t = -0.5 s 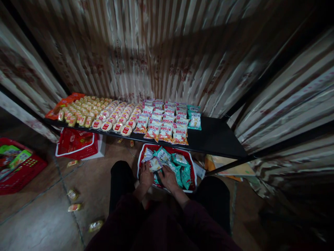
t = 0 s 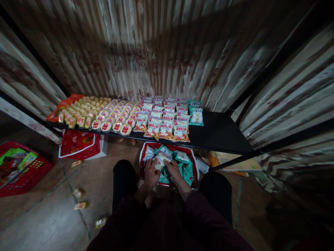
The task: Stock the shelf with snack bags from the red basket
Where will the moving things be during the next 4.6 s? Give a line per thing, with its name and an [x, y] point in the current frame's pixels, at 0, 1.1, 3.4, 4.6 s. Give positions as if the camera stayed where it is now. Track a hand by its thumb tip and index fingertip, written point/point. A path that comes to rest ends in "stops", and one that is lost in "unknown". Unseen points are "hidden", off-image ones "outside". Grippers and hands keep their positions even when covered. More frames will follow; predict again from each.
white and orange snack bag with striped edge: [162, 159] [153, 159] [150, 149] [142, 121]
left hand: [157, 171]/[156, 160] [152, 155]/[152, 157] [146, 156]/[144, 148] [144, 124]/[139, 118]
right hand: [164, 159]/[164, 160] [155, 157]/[155, 154] [151, 158]/[155, 149] [157, 131]/[156, 123]

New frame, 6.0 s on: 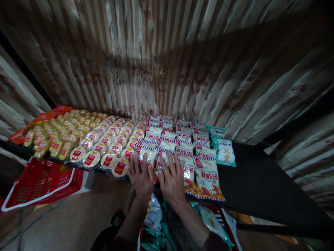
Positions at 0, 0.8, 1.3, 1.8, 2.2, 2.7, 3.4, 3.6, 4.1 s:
white and orange snack bag with striped edge: [146, 155] [148, 155] [148, 155] [148, 154] [147, 155] [145, 155] [140, 159] stops
teal and white snack bag: hidden hidden hidden hidden hidden hidden [184, 250] outside outside
left hand: [148, 166]/[146, 154] [150, 163]/[146, 151] [150, 163]/[147, 152] [150, 162]/[148, 151] [151, 165]/[148, 152] [153, 174]/[154, 162] [177, 248]/[178, 234] outside/[178, 240] outside/[175, 242]
right hand: [161, 171]/[160, 157] [161, 169]/[160, 156] [161, 169]/[160, 157] [160, 168]/[160, 156] [159, 169]/[159, 157] [162, 181]/[160, 166] outside/[179, 239] outside/[179, 239] outside/[183, 239]

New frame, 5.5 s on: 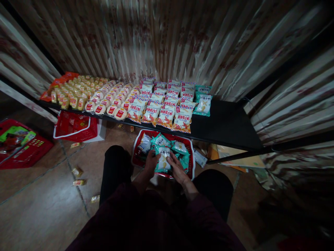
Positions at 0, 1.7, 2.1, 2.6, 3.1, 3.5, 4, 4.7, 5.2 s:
teal and white snack bag: [163, 160] [166, 152] [166, 150] [159, 152] [157, 154] [158, 154] [160, 151] [166, 151] [176, 148]
right hand: [167, 157]/[168, 150] [169, 154]/[171, 146] [171, 153]/[171, 145] [166, 155]/[163, 148] [163, 158]/[161, 148] [164, 158]/[162, 148] [162, 156]/[164, 147] [167, 155]/[171, 147] [183, 152]/[180, 145]

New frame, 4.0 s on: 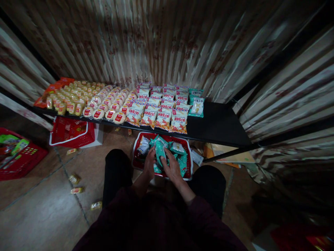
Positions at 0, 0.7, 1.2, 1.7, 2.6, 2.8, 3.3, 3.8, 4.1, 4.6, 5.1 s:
teal and white snack bag: [160, 153] [165, 153] [174, 149] [200, 137] [206, 116] [205, 114] [201, 112] stops
left hand: [153, 152]/[156, 147] [159, 155]/[159, 153] [171, 154]/[167, 150] [195, 143]/[189, 136] [204, 125]/[198, 115] [204, 122]/[198, 113] [201, 123]/[196, 115] [201, 121]/[198, 116] [201, 122]/[198, 116] [201, 123]/[198, 114] [206, 133]/[206, 124]
right hand: [162, 157]/[163, 149] [167, 156]/[169, 148] [181, 152]/[178, 146] [206, 140]/[202, 136] [210, 119]/[208, 117] [209, 118]/[207, 116] [206, 116]/[204, 114] [204, 115]/[204, 113] [204, 116]/[206, 113] [203, 116]/[205, 113] [208, 121]/[208, 117]

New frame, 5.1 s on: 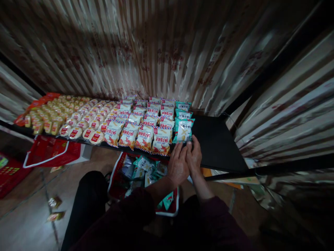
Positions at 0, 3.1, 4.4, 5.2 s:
teal and white snack bag: hidden [140, 190] [136, 185] [135, 181]
right hand: [190, 143]/[192, 136] [145, 182]/[144, 181] [142, 196]/[143, 184] [134, 191]/[142, 176]

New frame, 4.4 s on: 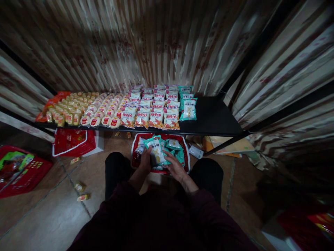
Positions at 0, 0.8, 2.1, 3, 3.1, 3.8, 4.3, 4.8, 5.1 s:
teal and white snack bag: [157, 152] [157, 147] [155, 149] [155, 150] [155, 151] [159, 150] [160, 149] [168, 144] [176, 141]
left hand: [152, 145]/[153, 146] [153, 146]/[155, 146] [156, 152]/[156, 146] [157, 154]/[157, 146] [157, 155]/[157, 147] [154, 153]/[155, 147] [158, 155]/[154, 144] [166, 150]/[163, 140] [172, 148]/[171, 138]
right hand: [164, 157]/[162, 151] [159, 152]/[162, 143] [159, 156]/[157, 146] [162, 157]/[157, 149] [161, 157]/[158, 148] [158, 158]/[163, 147] [166, 154]/[169, 144] unknown

